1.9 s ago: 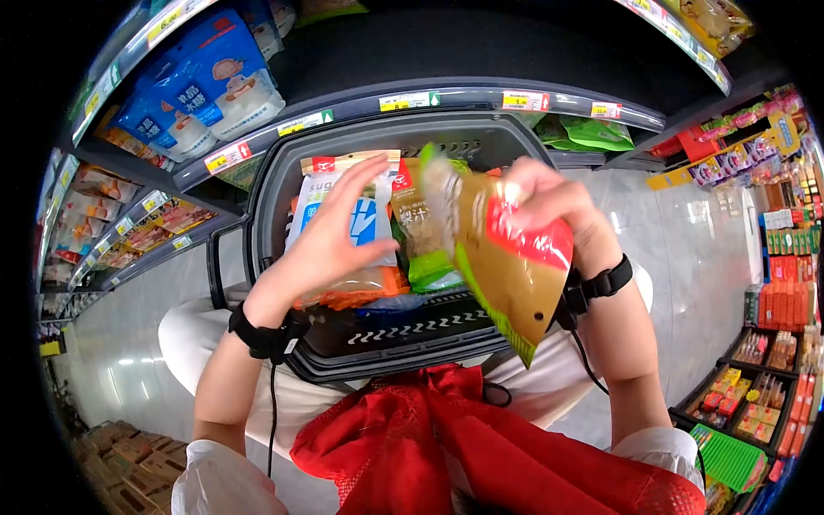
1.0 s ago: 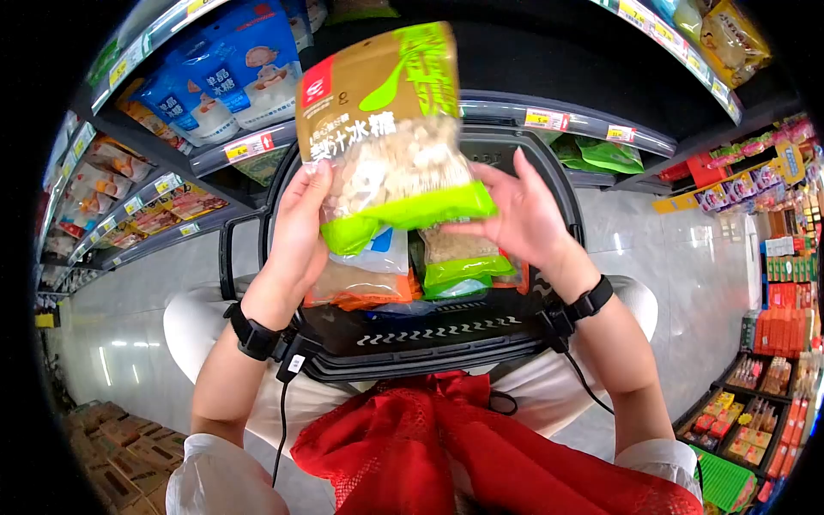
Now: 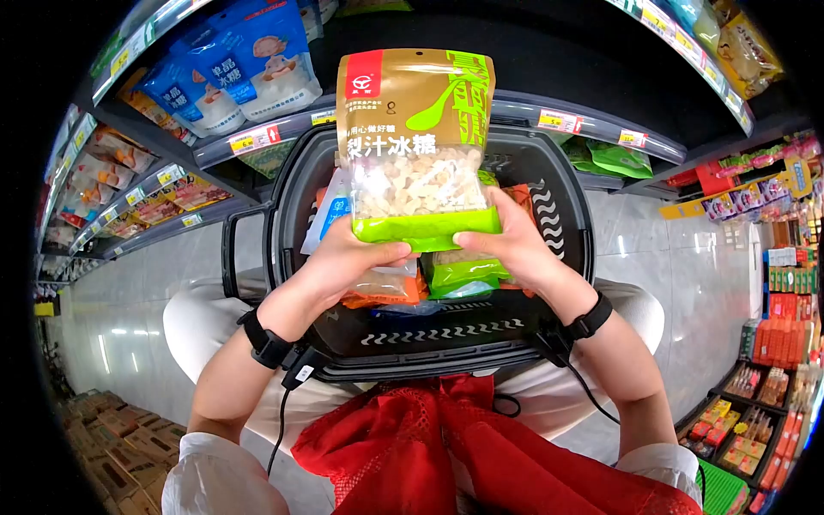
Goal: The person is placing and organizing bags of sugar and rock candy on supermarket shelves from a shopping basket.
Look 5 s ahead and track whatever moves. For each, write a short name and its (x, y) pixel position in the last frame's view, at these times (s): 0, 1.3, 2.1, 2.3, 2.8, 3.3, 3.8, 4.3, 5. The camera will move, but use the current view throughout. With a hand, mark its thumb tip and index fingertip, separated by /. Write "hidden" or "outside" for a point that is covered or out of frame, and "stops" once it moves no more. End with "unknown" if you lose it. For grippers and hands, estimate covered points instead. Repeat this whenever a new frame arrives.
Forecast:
gold and green rock sugar pouch: (416, 148) (443, 194) (455, 187) (429, 177) (429, 149) (444, 180) (447, 168) (445, 193) (432, 193)
left hand: (405, 241)/(410, 218) (420, 243)/(428, 208) (426, 244)/(430, 212) (406, 230)/(404, 195) (396, 216)/(378, 160) (368, 201)/(371, 156) (376, 178)/(370, 175) (396, 190)/(378, 186) (407, 201)/(388, 196)
right hand: (457, 234)/(460, 202) (476, 206)/(467, 184) (498, 176)/(468, 177) (485, 193)/(460, 189) (483, 194)/(492, 154) (522, 192)/(510, 168) (515, 166)/(507, 156) (494, 188)/(502, 165) (462, 207)/(468, 189)

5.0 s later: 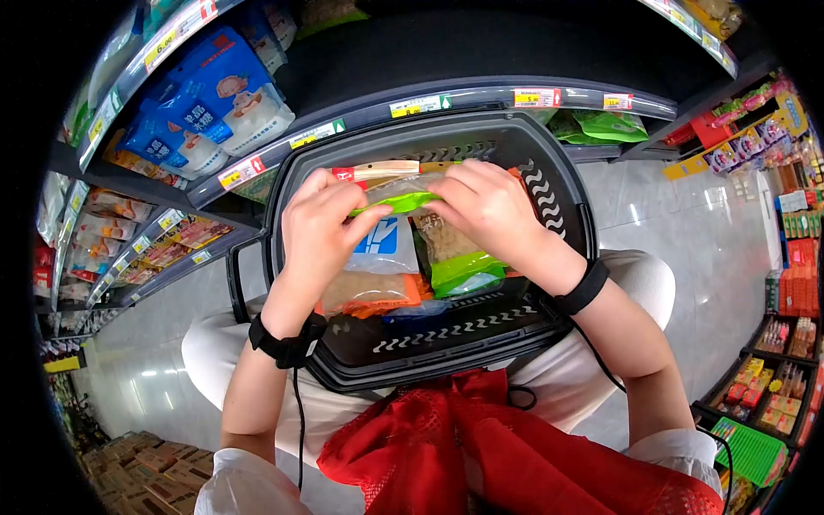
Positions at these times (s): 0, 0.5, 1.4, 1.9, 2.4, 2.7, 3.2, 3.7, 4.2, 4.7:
gold and green rock sugar pouch: (402, 196) (405, 196) (400, 191) (414, 202) (423, 175) (410, 189) (419, 211) (425, 216) (422, 176) (452, 139)
left hand: (379, 208)/(359, 207) (395, 226)/(396, 212) (341, 221)/(355, 200) (391, 262)/(399, 249) (355, 205)/(378, 183) (340, 218)/(363, 191) (347, 250)/(367, 233) (377, 230)/(371, 203) (387, 249)/(382, 198) (366, 238)/(360, 172)
right hand: (436, 203)/(436, 185) (440, 220)/(432, 211) (460, 208)/(459, 201) (428, 253)/(434, 249) (485, 174)/(490, 169) (463, 195)/(468, 181) (500, 185)/(481, 166) (447, 182)/(444, 202) (465, 176)/(457, 161) (501, 131)/(483, 118)

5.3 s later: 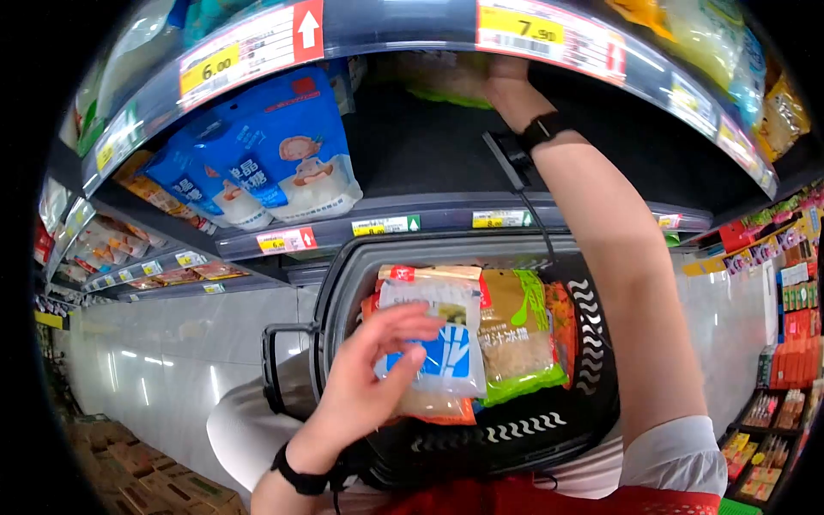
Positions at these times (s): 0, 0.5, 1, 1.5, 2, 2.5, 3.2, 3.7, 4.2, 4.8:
gold and green rock sugar pouch: (447, 77) (418, 75) (440, 102) (513, 249) (525, 303) (520, 325) (540, 292) (558, 296) (593, 249) (416, 87)
left hand: (418, 349)/(423, 301) (417, 350)/(422, 299) (392, 295)/(400, 271) (459, 356)/(462, 330) (455, 363)/(458, 345) (470, 383)/(478, 372) (458, 359)/(473, 351) (462, 374)/(475, 367) (395, 319)/(402, 305) (392, 313)/(399, 299)
right hand: (477, 26)/(478, 16) (434, 71)/(433, 63) (467, 91)/(453, 85) (543, 300)/(521, 268) (552, 329)/(526, 302) (557, 341)/(522, 328) (556, 363)/(545, 316) (561, 377)/(518, 343) (579, 315)/(553, 288) (435, 71)/(425, 74)

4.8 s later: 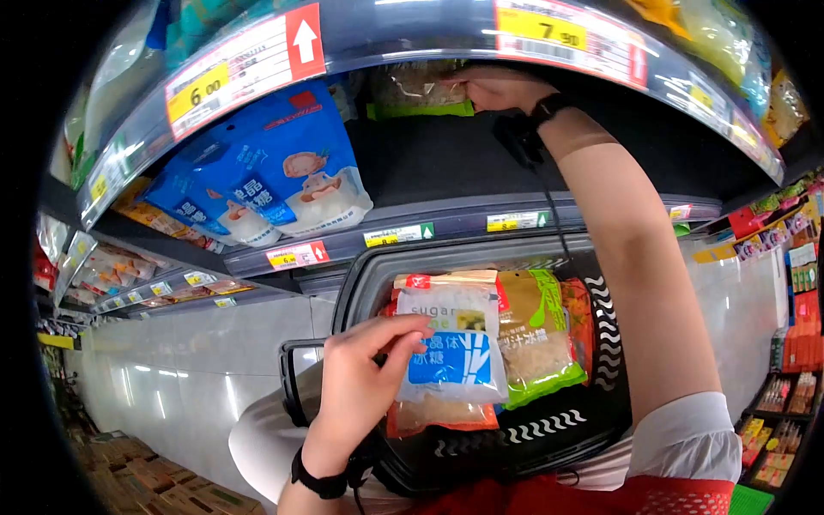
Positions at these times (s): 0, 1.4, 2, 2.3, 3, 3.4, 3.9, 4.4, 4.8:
gold and green rock sugar pouch: (420, 90) (414, 76) (406, 80) (407, 76) (400, 78) (398, 81) (404, 82) stops
left hand: (414, 331)/(420, 317) (416, 339)/(422, 327) (422, 346)/(428, 335) (422, 341)/(425, 326) (425, 342)/(433, 332) stops
right hand: (439, 72)/(428, 76) (367, 76)/(370, 54) (415, 84)/(422, 58) (449, 85)/(443, 74) (437, 50)/(443, 30) (446, 43)/(452, 22) (442, 44)/(448, 21) (447, 44)/(455, 21) (451, 42)/(458, 19)

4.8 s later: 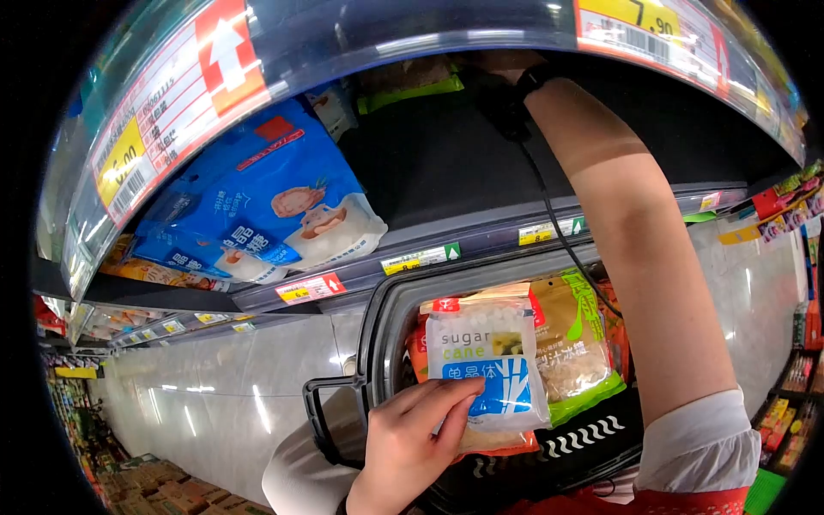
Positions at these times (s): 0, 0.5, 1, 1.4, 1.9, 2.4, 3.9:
gold and green rock sugar pouch: (407, 82) (406, 88) (410, 83) (426, 116) stops
gold and green rock sugar pouch: (574, 345) (574, 345) (574, 345) (574, 345) (574, 345) (575, 373) (590, 411)
left hand: (465, 393)/(473, 381) (465, 395)/(476, 382) (470, 396)/(479, 385) (485, 405)/(488, 387) (499, 439)/(512, 412) (497, 428)/(509, 403) (561, 455)/(559, 421)
right hand: (453, 29)/(458, 3) (442, 29)/(448, 2) (432, 26)/outside (587, 146)/(585, 130) (576, 372)/(584, 338) (589, 361)/(576, 358) (625, 418)/(610, 389)

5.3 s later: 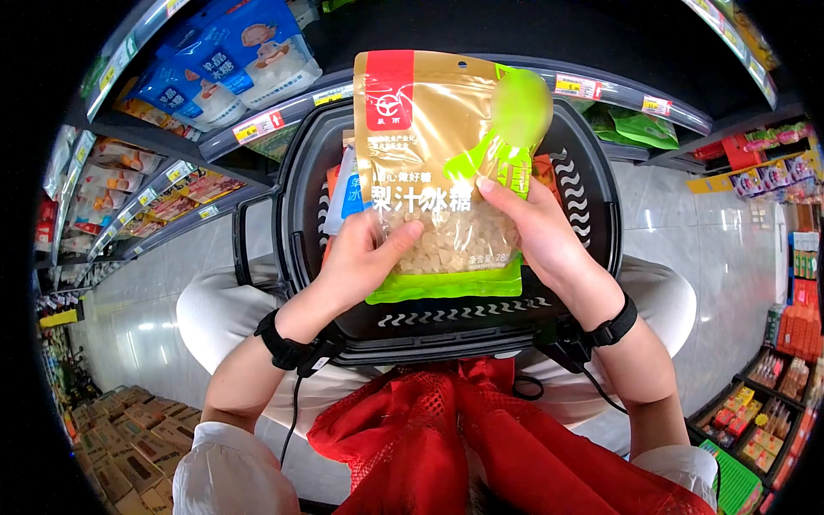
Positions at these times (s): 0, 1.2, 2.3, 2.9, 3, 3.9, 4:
gold and green rock sugar pouch: (445, 178) (444, 172) (433, 169) (439, 152) (439, 152) (420, 180) (426, 180)
left hand: (418, 220)/(425, 213) (403, 214)/(418, 179) (370, 185)/(351, 148) (360, 177)/(361, 140) (357, 176)/(361, 144) (379, 190)/(381, 166) (400, 198)/(413, 170)

